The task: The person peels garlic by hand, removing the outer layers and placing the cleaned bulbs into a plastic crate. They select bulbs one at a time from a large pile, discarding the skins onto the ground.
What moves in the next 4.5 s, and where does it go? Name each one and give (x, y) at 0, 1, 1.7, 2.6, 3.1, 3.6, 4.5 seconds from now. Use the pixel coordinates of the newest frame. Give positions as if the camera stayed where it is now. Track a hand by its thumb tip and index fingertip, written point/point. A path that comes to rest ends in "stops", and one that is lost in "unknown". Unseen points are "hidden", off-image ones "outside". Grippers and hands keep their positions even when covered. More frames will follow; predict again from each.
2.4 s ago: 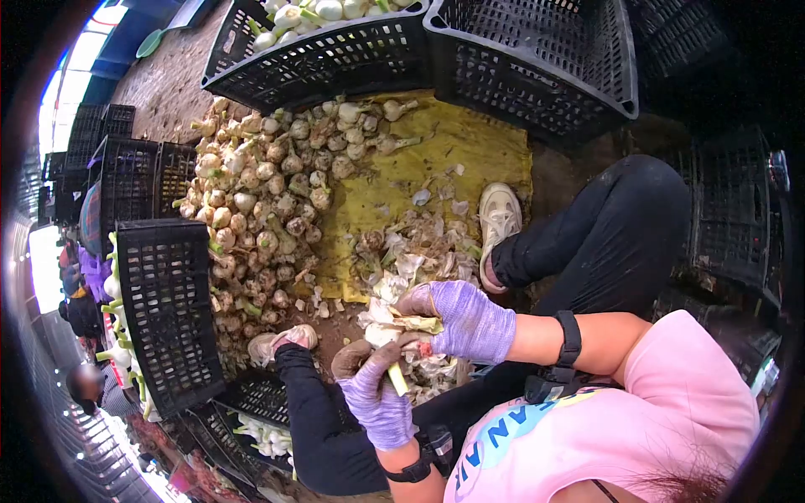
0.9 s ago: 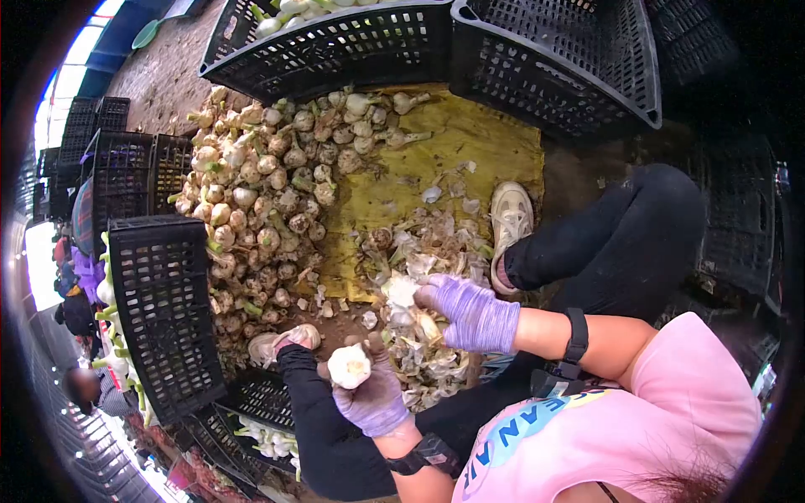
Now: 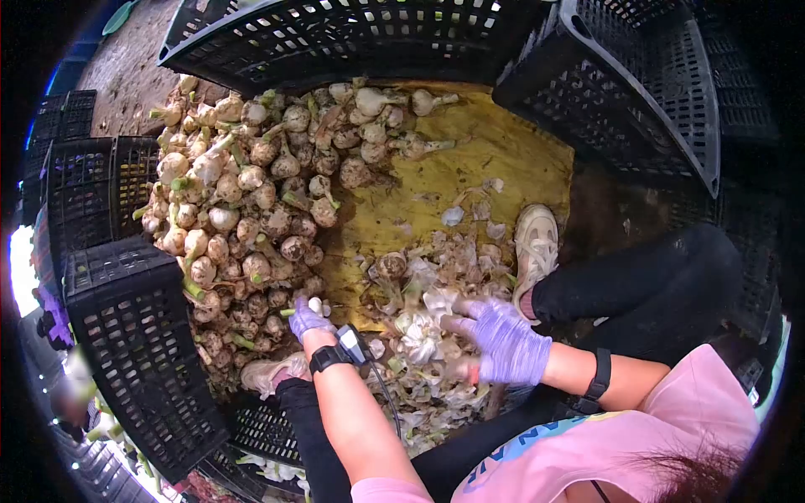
small white garlic bulb with green stem: (316, 306) (478, 482) (499, 478) (485, 477) (503, 484) (485, 476) (461, 497)
left hand: (304, 294)/(307, 299) (500, 454)/(463, 449) (509, 468)/(458, 432) (495, 446)/(458, 440) (481, 477)/(494, 442) (451, 473)/(473, 426) (493, 479)/(456, 450)
right hand: (461, 366)/(450, 319) (499, 467)/(479, 435) (505, 455)/(490, 433) (499, 455)/(484, 435) (507, 450)/(488, 427) (512, 435)/(500, 429) (513, 460)/(488, 437)

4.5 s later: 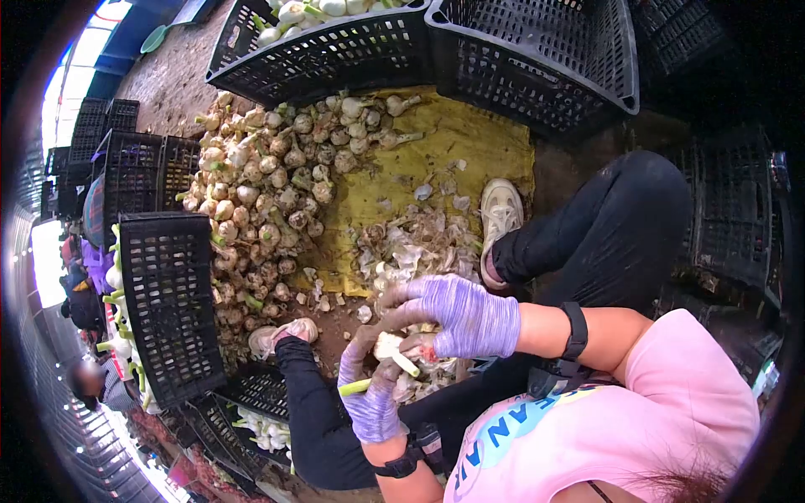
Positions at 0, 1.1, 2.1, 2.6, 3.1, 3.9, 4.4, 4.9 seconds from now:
small white garlic bulb with green stem: (365, 385) (372, 379) (398, 381) (404, 380) (401, 371) (373, 378) (359, 382) hidden
small garlic bulb with thin stem: (389, 347) (387, 333) (380, 339) (389, 336) (379, 324) (401, 337) (344, 351) hidden
left hand: (393, 366)/(367, 335) (403, 353)/(368, 327) (389, 356)/(364, 335) (395, 359)/(365, 337) (387, 350)/(361, 321) (399, 356)/(383, 346) (328, 370)/(323, 356) (220, 421)/(211, 420)
right hand: (417, 352)/(386, 314) (402, 323)/(399, 309) (404, 307)/(403, 301) (403, 318)/(401, 307) (405, 332)/(401, 308) (408, 299)/(410, 293) (428, 337)/(407, 309) (421, 316)/(406, 297)

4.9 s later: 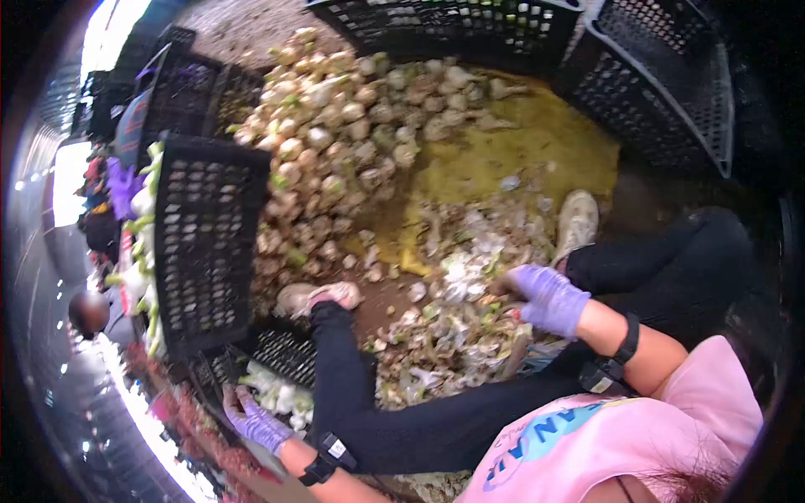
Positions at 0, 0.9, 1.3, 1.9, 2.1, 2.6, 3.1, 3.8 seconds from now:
large garlic bulb with thick stem: hidden (448, 263) (491, 363) (491, 351) (497, 326) (497, 334) (475, 320) (490, 329)
left hand: (244, 387)/(231, 383) (465, 272)/(429, 238) (516, 384)/(461, 346) (439, 354)/(483, 329) (489, 354)/(476, 316) (492, 365)/(475, 354) (441, 343)/(446, 320) (464, 339)/(460, 342)
right hand: (511, 313)/(499, 289) (492, 312)/(481, 297) (507, 351)/(496, 322) (529, 336)/(511, 317) (522, 325)/(507, 313) (562, 257)/(528, 241) (516, 350)/(503, 307) (507, 347)/(512, 313)

